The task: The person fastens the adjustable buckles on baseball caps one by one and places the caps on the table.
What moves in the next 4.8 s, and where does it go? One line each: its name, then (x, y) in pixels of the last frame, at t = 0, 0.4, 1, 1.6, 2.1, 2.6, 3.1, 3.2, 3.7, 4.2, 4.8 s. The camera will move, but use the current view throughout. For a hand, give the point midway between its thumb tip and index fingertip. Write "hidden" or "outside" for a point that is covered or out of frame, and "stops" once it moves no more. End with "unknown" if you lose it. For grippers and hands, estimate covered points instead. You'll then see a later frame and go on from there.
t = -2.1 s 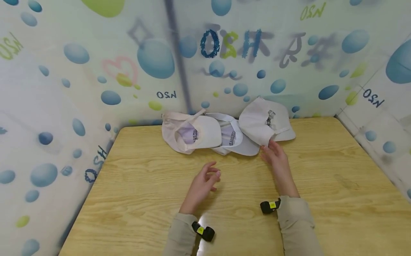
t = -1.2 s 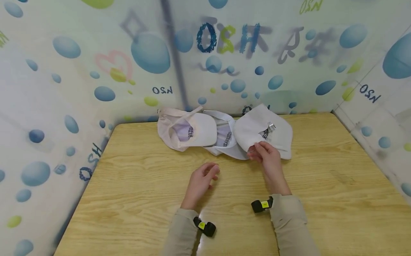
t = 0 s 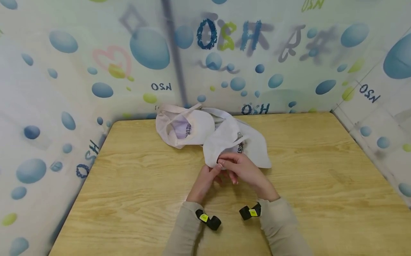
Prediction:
white baseball cap: (234, 144) (234, 145) (234, 146) (235, 144) (243, 148) (251, 156) (249, 152) (248, 150) (248, 145) (244, 142) (240, 135)
left hand: (220, 165) (216, 163) (216, 164) (211, 156) (218, 161) (223, 170) (222, 166) (221, 166) (221, 166) (213, 165) (202, 159)
right hand: (215, 162) (215, 163) (240, 149) (258, 139) (263, 135) (263, 139) (268, 139) (269, 139) (274, 144) (271, 149) (261, 150)

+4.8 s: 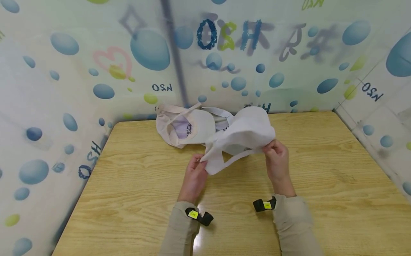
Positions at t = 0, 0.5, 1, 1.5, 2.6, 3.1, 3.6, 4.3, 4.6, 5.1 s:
white baseball cap: (241, 135) (239, 135) (226, 136) (222, 138) (223, 138) (219, 136) (222, 138) (221, 139) (220, 140) (217, 144)
left hand: (202, 160) (200, 159) (194, 157) (192, 151) (195, 154) (188, 153) (197, 157) (214, 165) (225, 175) (228, 187)
right hand: (261, 150) (257, 140) (245, 145) (240, 150) (248, 145) (243, 144) (243, 141) (247, 143) (240, 145) (232, 158)

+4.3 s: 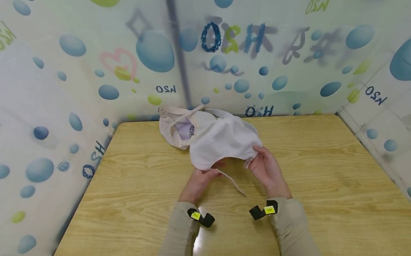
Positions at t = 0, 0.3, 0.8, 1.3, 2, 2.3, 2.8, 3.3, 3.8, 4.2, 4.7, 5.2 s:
white baseball cap: (224, 141) (223, 142) (220, 145) (218, 141) (223, 128) (222, 127) (221, 127) (220, 127) (218, 127) (216, 128) stops
left hand: (217, 166) (227, 177) (231, 189) (225, 182) (223, 171) (219, 164) (211, 159) (210, 160) (209, 159) (216, 160) stops
right hand: (250, 145) (243, 146) (235, 159) (236, 159) (246, 147) (244, 148) (239, 152) (238, 152) (235, 152) (232, 154) stops

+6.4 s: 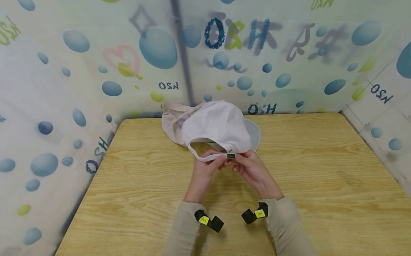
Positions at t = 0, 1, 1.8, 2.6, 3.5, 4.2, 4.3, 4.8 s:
left hand: (221, 157) (213, 153) (214, 154) (219, 156) (211, 151) (213, 152) stops

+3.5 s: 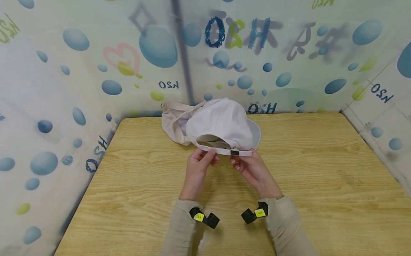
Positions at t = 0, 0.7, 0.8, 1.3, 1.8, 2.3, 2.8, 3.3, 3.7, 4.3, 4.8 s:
left hand: (211, 150) (213, 152) (213, 152) (214, 152) (216, 153) stops
right hand: (232, 151) (232, 151) (232, 151) (231, 151) (231, 152) (228, 152) (226, 153) (223, 155) (223, 155) (227, 153) (229, 152)

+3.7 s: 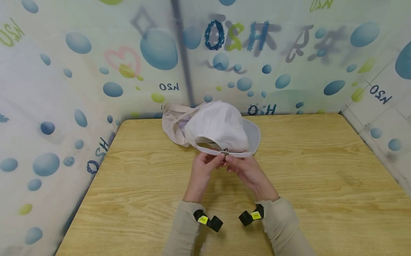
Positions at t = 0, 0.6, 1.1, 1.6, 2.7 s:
white baseball cap: (216, 127) (218, 127) (219, 126) (220, 127) (227, 132)
left hand: (219, 155) (218, 154) (218, 154) (219, 155) (201, 144)
right hand: (222, 156) (226, 154) (229, 153) (229, 152) (253, 135)

